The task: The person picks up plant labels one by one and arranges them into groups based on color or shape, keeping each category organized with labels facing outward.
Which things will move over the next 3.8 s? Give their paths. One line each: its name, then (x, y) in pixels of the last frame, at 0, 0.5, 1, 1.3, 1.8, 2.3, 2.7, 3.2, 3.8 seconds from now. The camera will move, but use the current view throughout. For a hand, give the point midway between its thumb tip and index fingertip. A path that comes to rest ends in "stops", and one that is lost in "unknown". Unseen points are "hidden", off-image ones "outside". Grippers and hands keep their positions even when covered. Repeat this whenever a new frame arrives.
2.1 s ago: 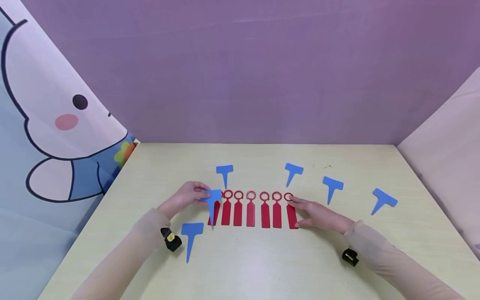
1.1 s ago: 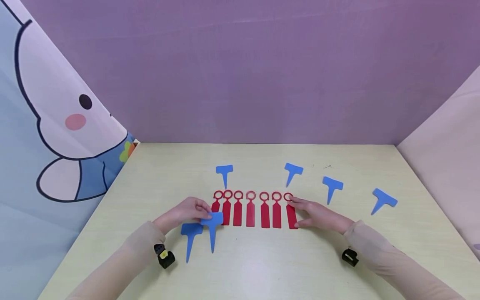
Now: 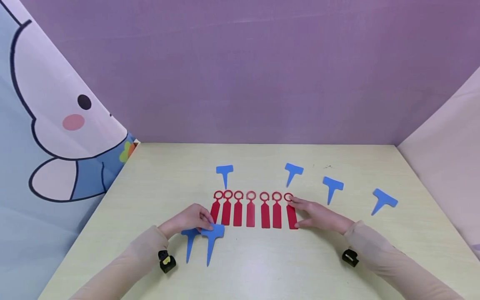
left hand: (212, 227) (212, 228) (212, 229) (213, 229) (212, 230) (213, 220) (213, 207) (215, 192) unknown

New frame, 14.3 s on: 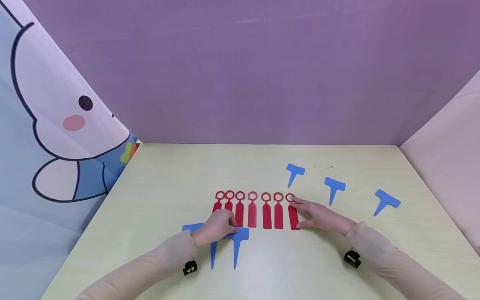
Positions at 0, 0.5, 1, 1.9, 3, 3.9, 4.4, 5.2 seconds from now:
left hand: (237, 230) (237, 231) (233, 226) (208, 230) (193, 242) stops

